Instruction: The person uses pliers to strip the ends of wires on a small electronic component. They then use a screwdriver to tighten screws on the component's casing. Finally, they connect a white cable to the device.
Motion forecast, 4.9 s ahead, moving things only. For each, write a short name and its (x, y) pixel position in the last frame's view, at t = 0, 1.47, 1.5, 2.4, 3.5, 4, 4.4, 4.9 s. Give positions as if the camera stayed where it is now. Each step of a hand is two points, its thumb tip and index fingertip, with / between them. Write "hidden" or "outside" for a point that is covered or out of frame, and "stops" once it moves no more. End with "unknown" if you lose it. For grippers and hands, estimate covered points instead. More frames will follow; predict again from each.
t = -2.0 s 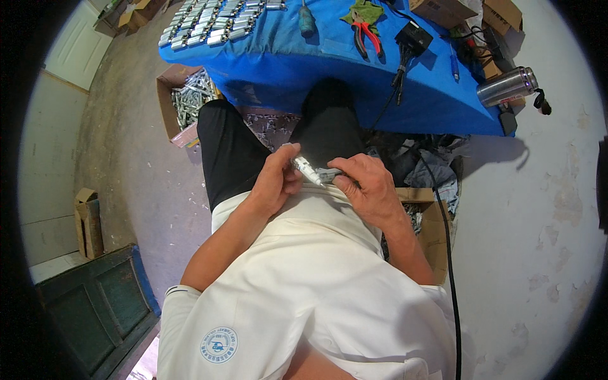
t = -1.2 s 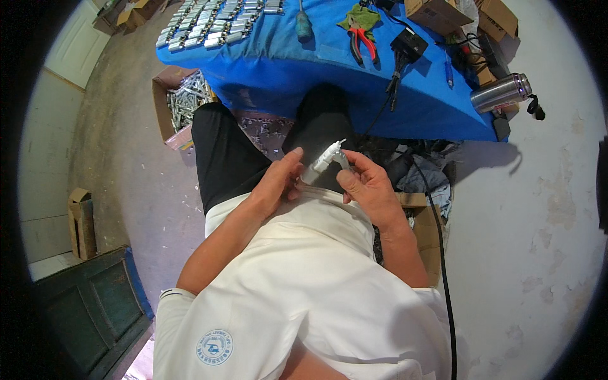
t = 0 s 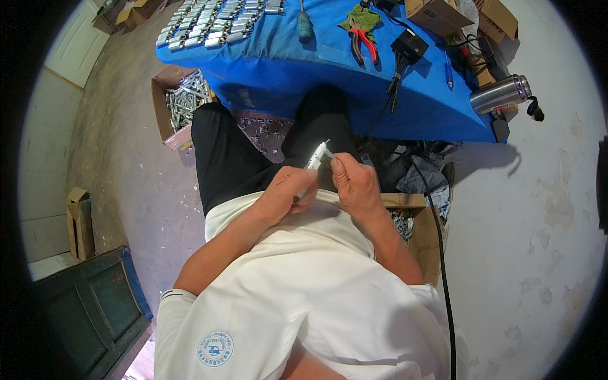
gray casing piece: (331, 156) (338, 162) (340, 163) (403, 200) hidden hidden hidden hidden
left hand: (313, 173)/(303, 200) (315, 163)/(314, 186) (314, 164)/(312, 187) (305, 153)/(296, 182) (304, 154)/(306, 180) (316, 172)/(308, 196) (314, 171)/(307, 191) (308, 162)/(308, 187)
right hand: (333, 163)/(334, 162) (322, 162)/(325, 165) (323, 162)/(328, 162) (398, 208)/(401, 200) (337, 152)/(324, 154) (338, 143)/(328, 158) (333, 170)/(327, 151) (324, 181)/(329, 173)

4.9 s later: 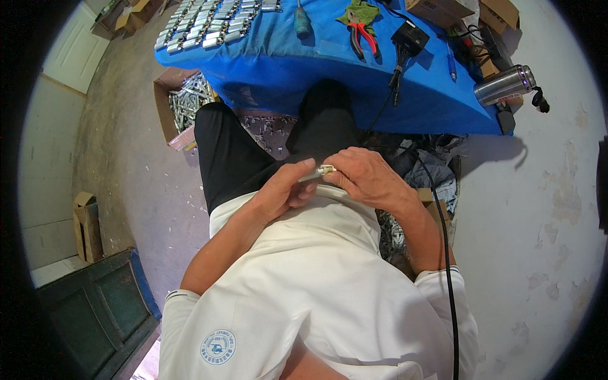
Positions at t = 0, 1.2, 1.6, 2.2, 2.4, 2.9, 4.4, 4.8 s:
silver cylindrical component with white plastic end: (319, 172) (321, 193) (325, 195) (316, 209) (309, 207) (307, 194) (306, 194) (303, 185)
left hand: (311, 159)/(311, 184) (333, 202)/(318, 201) (326, 209)/(315, 200) (323, 220)/(315, 214) (317, 219)/(313, 214) (308, 206)/(303, 198) (309, 203)/(302, 206) (315, 194)/(308, 201)
right hand: (327, 178)/(332, 170) (336, 203)/(345, 201) (332, 205)/(344, 198) (324, 220)/(326, 219) (317, 216)/(325, 217) (308, 206)/(324, 204) (316, 196)/(328, 201) (313, 176)/(329, 194)

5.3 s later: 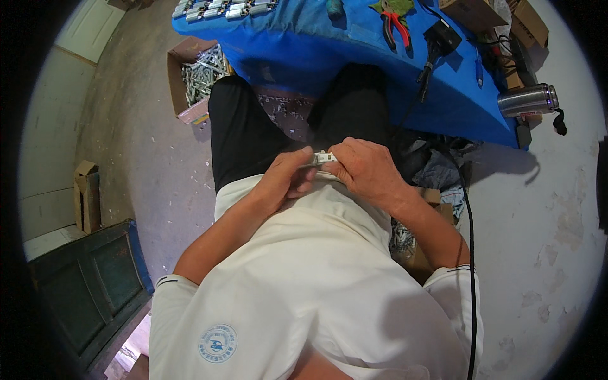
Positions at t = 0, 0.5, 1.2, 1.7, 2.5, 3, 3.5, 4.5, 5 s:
silver cylindrical component with white plastic end: (318, 159) (314, 151) (325, 150) (321, 157) (329, 164) (322, 164) (322, 165) (318, 166) (336, 170)
left hand: (309, 147)/(309, 171) (307, 141)/(306, 167) (320, 146)/(313, 172) (327, 161)/(316, 178) (352, 184)/(340, 181) (341, 184)/(330, 183) (339, 182)/(329, 187) (337, 177)/(324, 187) (347, 185)/(337, 193)
right hand: (328, 166)/(339, 160) (320, 158)/(334, 155) (331, 156)/(339, 150) (335, 160)/(344, 154) (345, 154)/(353, 151) (334, 165)/(348, 160) (331, 168)/(345, 164) (328, 170)/(329, 176) (352, 170)/(352, 160)

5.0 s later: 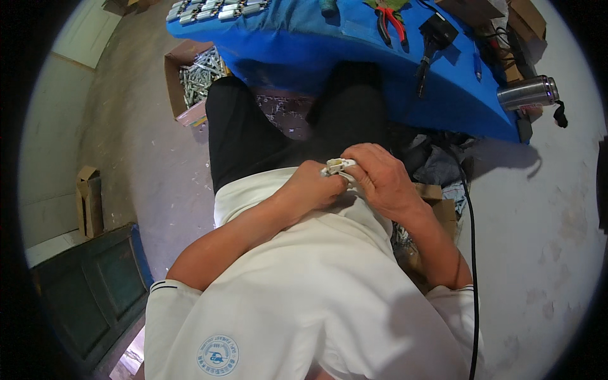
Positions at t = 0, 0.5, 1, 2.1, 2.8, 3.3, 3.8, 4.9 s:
silver cylindrical component with white plastic end: (333, 168) (323, 161) (320, 166) (344, 159) (338, 149) (346, 158) (341, 168) (335, 163)
left hand: (344, 183)/(334, 191) (340, 175)/(328, 181) (335, 177)/(325, 186) (325, 140)/(332, 181) (324, 138)/(324, 175) (330, 148)/(326, 178) (356, 183)/(350, 195) (356, 178)/(348, 185)
right hand: (349, 167)/(349, 157) (338, 165)/(344, 166) (332, 168)/(332, 173) (362, 154)/(361, 149) (348, 152)/(344, 169) (360, 160)/(366, 155) (356, 171)/(358, 158) (351, 167)/(359, 163)

